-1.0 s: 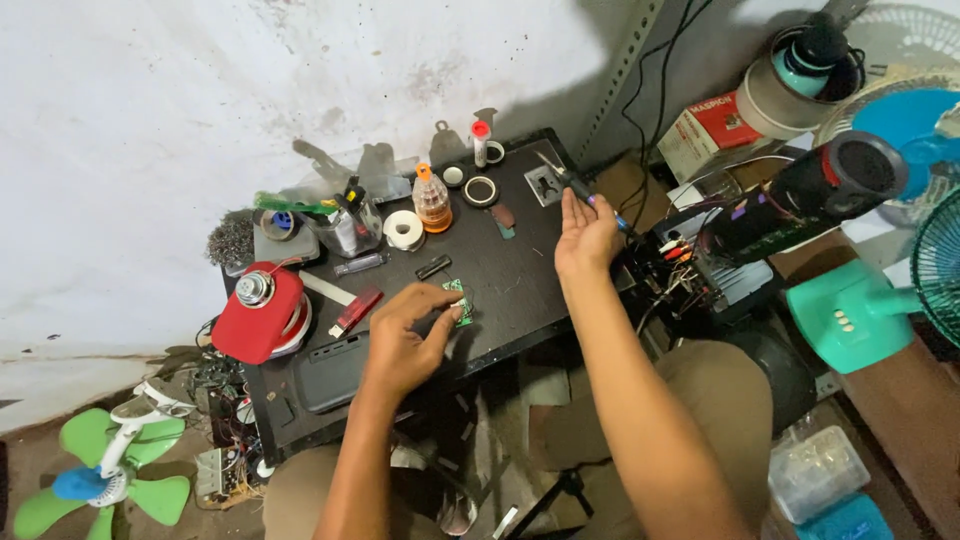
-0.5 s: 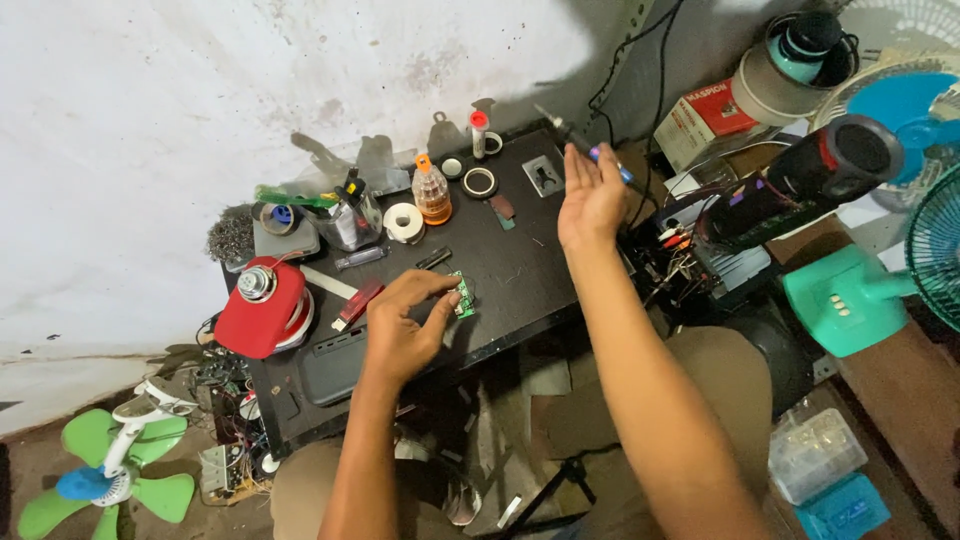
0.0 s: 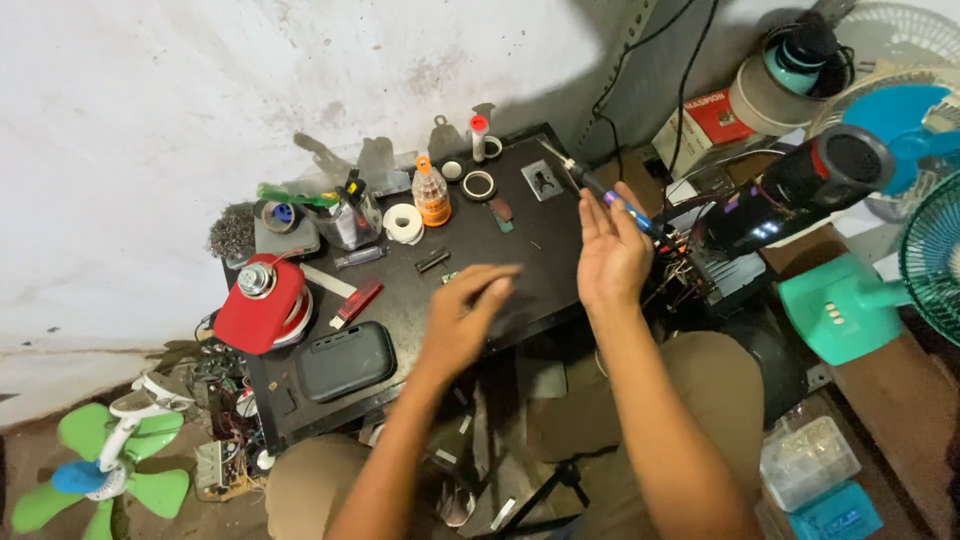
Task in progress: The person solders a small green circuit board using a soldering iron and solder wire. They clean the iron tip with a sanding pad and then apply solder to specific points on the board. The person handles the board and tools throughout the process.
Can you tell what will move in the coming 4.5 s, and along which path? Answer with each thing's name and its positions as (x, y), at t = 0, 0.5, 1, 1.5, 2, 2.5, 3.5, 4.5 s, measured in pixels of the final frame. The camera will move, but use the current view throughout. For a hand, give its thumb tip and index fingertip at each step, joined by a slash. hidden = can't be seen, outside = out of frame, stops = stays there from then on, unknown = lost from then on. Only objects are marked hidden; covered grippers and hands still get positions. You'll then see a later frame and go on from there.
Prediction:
blue-handled soldering iron: (597, 189) (624, 202) (581, 171) (584, 174) (596, 207) (579, 193) (551, 207) (523, 209)
left hand: (505, 280)/(518, 270) (609, 197)/(608, 204) (598, 166)/(601, 179) (584, 170)/(590, 184) (598, 213)/(596, 225) (584, 210)/(576, 220) (445, 297)/(444, 273) (419, 283)/(414, 264)
right hand: (616, 202)/(619, 185) (641, 211)/(641, 195) (629, 259)/(629, 253) (655, 264)/(653, 256) (645, 237)/(649, 234) (596, 235)/(599, 230) (562, 231)/(587, 222) (465, 320)/(452, 285)

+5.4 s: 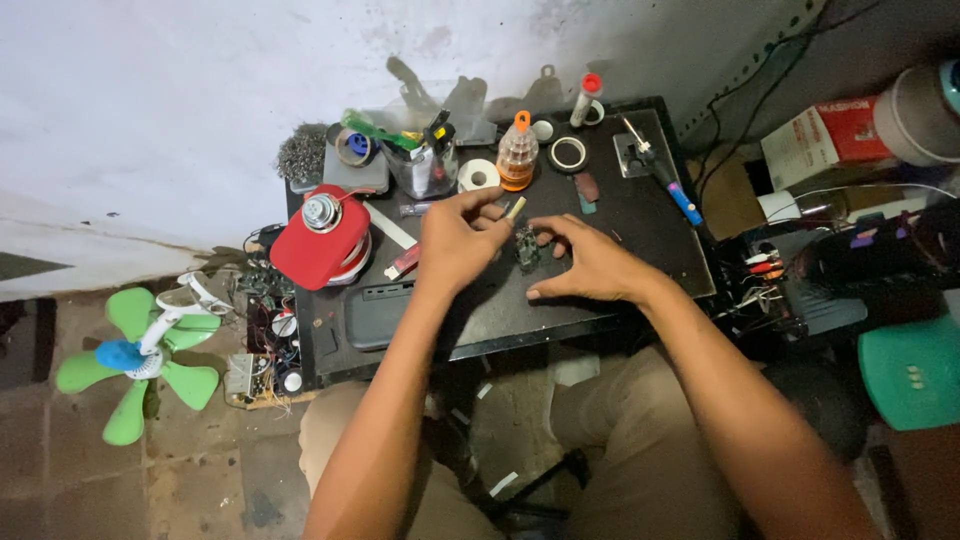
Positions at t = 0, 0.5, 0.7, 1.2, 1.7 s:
small green circuit board: (526, 247) (529, 219) (528, 215) (545, 232) (561, 277)
narrow black and beige wired module: (513, 212) (510, 196) (507, 192) (477, 218) (494, 243)
left hand: (506, 223)/(499, 195) (509, 206)/(511, 179) (506, 203)/(509, 174) (476, 233)/(491, 194) (487, 255)/(509, 221)
right hand: (536, 299)/(529, 223) (506, 258)/(541, 171) (520, 241)/(548, 181) (538, 242)/(551, 204) (547, 284)/(562, 249)

